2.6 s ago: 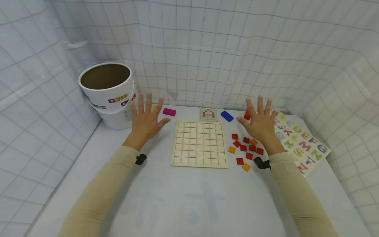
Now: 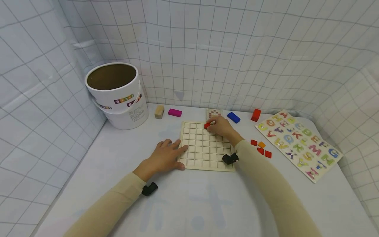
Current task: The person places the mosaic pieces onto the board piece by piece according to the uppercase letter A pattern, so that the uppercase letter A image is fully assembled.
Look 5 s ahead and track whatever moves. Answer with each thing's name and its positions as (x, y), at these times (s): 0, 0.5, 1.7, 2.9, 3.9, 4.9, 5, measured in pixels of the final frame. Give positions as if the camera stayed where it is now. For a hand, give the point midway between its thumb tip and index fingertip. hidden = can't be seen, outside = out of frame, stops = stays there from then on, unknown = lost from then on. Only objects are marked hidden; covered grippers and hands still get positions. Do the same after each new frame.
red square mosaic tile: (254, 143) (254, 143) (254, 143) (216, 130) (213, 132) stops
right hand: (201, 125) (200, 125) (247, 139) (210, 129) (250, 140) (263, 152) (263, 149)

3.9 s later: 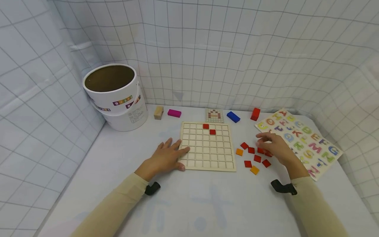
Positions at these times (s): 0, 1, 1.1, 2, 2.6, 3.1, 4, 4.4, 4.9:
red square mosaic tile: (268, 154) (271, 153) (271, 151) (237, 133) (220, 139) stops
red square mosaic tile: (266, 163) (266, 163) (266, 163) (266, 163) (266, 163) (266, 163) (266, 163) (266, 162) (266, 156)
right hand: (250, 139) (263, 151) (263, 148) (231, 132) (214, 139) (215, 137) (258, 160) (257, 163) (257, 155)

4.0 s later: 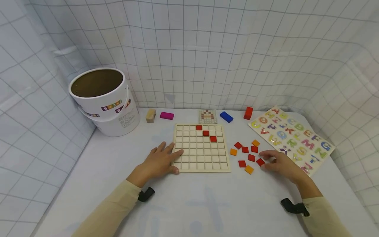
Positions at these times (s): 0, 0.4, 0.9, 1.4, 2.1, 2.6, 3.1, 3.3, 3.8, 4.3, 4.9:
red square mosaic tile: (260, 162) (260, 161) (260, 155) (227, 144) (214, 145) stops
red square mosaic tile: (255, 149) (255, 149) (255, 149) (255, 149) (255, 149) (255, 149) (255, 149) (254, 149) (257, 152) (252, 144) (216, 151)
right hand: (253, 160) (252, 162) (251, 154) (222, 144) (210, 144) (242, 143) (250, 149) (249, 150) (250, 152) (244, 144) (211, 151)

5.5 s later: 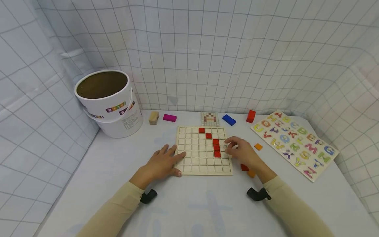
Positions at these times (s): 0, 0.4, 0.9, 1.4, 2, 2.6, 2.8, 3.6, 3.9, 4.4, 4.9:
red square mosaic tile: (241, 148) (241, 148) (240, 148) (240, 138) (202, 131) (195, 133) stops
right hand: (220, 146) (238, 141) (232, 148) (230, 139) (196, 130) (188, 134) (189, 133) (241, 146) (242, 152) (241, 154) (240, 146)

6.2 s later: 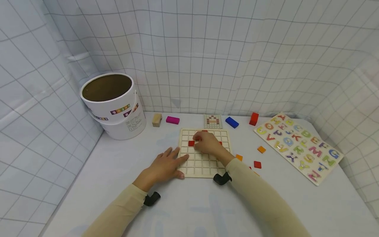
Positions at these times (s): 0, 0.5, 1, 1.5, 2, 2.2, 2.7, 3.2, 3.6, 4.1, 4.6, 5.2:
red square mosaic tile: (258, 165) (258, 165) (258, 165) (259, 165) (251, 150) (237, 149) (199, 149) (191, 150) stops
red square mosaic tile: (250, 168) (250, 168) (250, 168) (250, 168) (250, 168) (250, 168) (250, 168) (250, 168) (250, 168) (250, 168) (248, 170) (252, 157)
right hand: (189, 143) (231, 152) (252, 162) (253, 163) (244, 148) (229, 148) (195, 149) (187, 149) (221, 155) (244, 170) (243, 172) (244, 156)

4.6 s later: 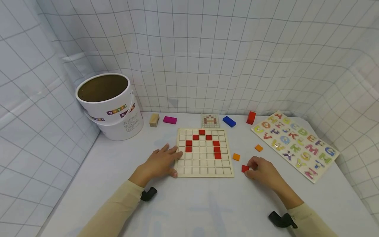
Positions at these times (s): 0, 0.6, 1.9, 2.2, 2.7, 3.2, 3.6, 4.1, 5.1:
red square mosaic tile: (245, 169) (250, 156) (189, 155) stops
orange square mosaic tile: (259, 148) (259, 148) (259, 148) (259, 148) (259, 148) (259, 148) (258, 148) (256, 145) (199, 148)
right hand: (241, 170) (241, 155) (184, 156) (184, 155) (236, 142) (254, 146) (251, 148) (248, 144) (194, 148)

